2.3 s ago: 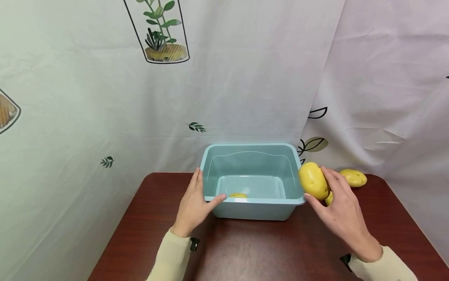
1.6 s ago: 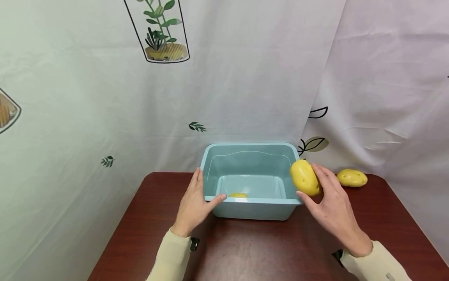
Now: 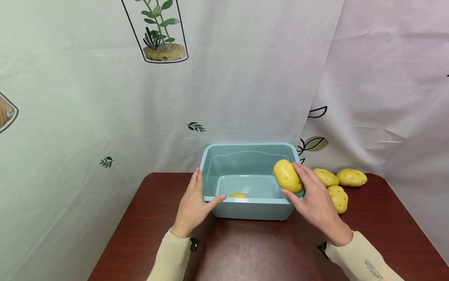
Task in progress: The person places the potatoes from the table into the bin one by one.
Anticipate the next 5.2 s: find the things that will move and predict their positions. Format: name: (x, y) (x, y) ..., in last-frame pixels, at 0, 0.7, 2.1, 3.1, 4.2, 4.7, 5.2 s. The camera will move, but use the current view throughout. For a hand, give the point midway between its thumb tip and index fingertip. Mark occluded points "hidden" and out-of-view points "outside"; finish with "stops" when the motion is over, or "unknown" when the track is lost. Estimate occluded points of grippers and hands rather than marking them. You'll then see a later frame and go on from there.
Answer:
yellow potato: (287, 176) (282, 177) (275, 196) hidden hidden hidden hidden
right hand: (287, 179) (281, 180) (278, 183) (289, 178) (315, 177) (323, 180) (329, 185)

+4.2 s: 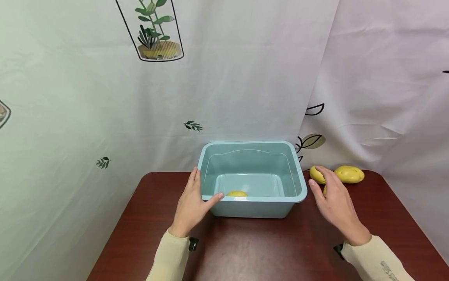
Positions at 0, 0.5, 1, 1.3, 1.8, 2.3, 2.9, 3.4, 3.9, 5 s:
yellow potato: (325, 190) (325, 190) (325, 190) (325, 190) (333, 191) stops
right hand: (312, 175) (321, 178) (327, 182) (330, 184) (332, 189) (333, 191) (334, 194) (335, 196) stops

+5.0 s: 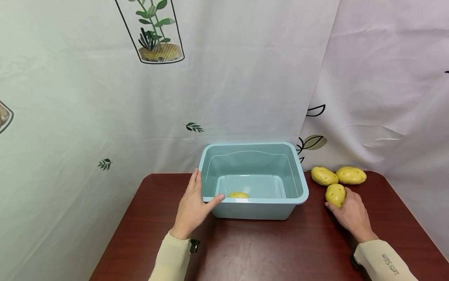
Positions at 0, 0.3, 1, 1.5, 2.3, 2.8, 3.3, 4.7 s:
right hand: (338, 198) (339, 199) (341, 197) (342, 197) (342, 196) (341, 195) (338, 193) (335, 188)

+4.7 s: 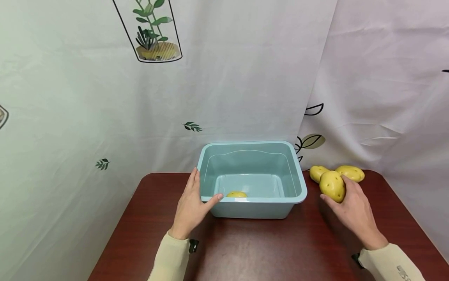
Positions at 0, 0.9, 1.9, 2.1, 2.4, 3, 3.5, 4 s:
yellow potato: (333, 186) (331, 183) (328, 180) (327, 179) (327, 178) (324, 176) (322, 174) (318, 172)
right hand: (333, 187) (332, 185) (328, 181) (328, 180) (327, 179) (324, 177) (321, 176) (317, 174)

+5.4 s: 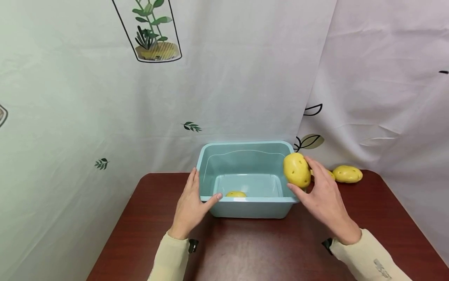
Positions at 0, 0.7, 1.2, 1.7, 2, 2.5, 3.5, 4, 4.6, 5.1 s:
yellow potato: (297, 170) (286, 172) (280, 174) (275, 175) (275, 177) (275, 184) (264, 180) stops
right hand: (296, 172) (284, 174) (278, 175) (273, 176) (272, 177) (273, 178) (287, 175) (295, 174) (307, 172) (315, 174)

